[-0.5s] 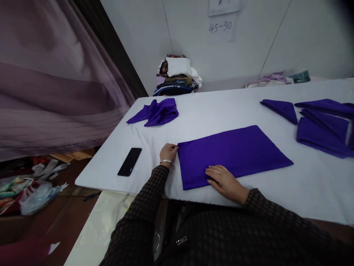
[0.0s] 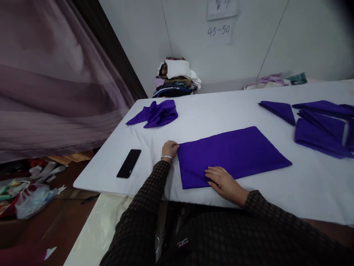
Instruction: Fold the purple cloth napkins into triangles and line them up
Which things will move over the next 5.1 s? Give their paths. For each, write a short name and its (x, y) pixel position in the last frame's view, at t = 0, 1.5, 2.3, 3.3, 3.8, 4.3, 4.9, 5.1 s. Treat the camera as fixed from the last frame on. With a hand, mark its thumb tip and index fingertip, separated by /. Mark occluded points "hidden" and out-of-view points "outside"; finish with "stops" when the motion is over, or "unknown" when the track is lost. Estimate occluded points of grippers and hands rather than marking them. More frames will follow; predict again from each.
purple napkin folded into a rectangle: (228, 155) (226, 156) (224, 157) (218, 157) (217, 158) (224, 100) (228, 143) (229, 143)
right hand: (210, 182)/(204, 177) (214, 173)/(208, 167) (212, 146)/(211, 137) (251, 129)/(246, 125) (249, 125)/(251, 126) (291, 90)/(281, 87) (282, 160)/(273, 159) (287, 164)/(274, 159)

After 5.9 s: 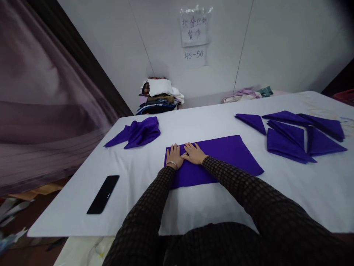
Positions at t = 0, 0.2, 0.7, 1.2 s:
left hand: (185, 152)/(179, 146) (186, 152)/(179, 145) (187, 151)/(180, 144) (226, 146)/(217, 138)
right hand: (181, 155)/(182, 147) (193, 151)/(195, 143) (230, 140)/(233, 134) (230, 141)/(233, 135)

